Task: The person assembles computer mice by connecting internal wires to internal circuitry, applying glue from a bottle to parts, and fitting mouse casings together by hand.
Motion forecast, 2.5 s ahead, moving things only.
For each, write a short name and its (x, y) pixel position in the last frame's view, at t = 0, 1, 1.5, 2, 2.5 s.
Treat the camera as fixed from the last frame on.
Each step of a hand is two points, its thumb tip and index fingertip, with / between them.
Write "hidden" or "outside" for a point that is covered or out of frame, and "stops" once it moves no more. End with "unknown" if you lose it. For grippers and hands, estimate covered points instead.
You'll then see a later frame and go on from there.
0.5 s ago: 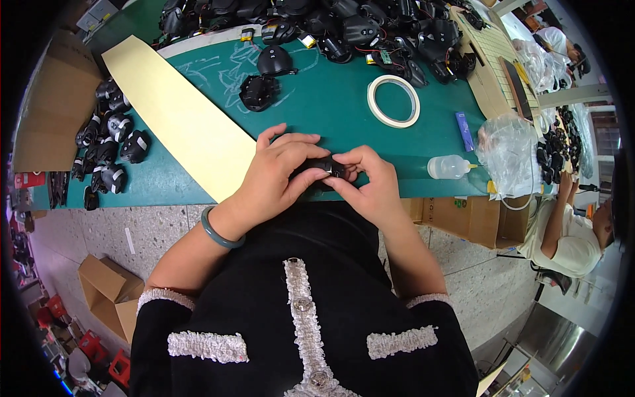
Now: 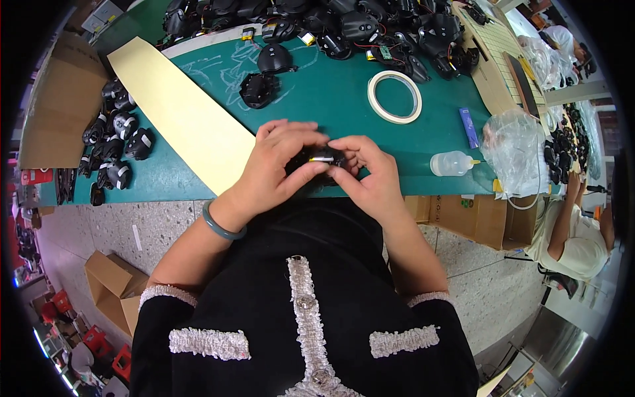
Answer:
black mouse cover: (301, 161) (283, 163) (294, 174) stops
clear glue bottle with yellow nozzle: (451, 164) (451, 164) (450, 162) (387, 154) (376, 146)
left hand: (318, 172)/(320, 139) (286, 181)/(284, 140) (317, 188)/(316, 148) (322, 186)/(310, 137) (321, 186)/(312, 142)
right hand: (329, 171)/(334, 147) (338, 184)/(340, 147) (440, 168)/(470, 162) (385, 166)/(388, 137) (383, 156)/(377, 132)

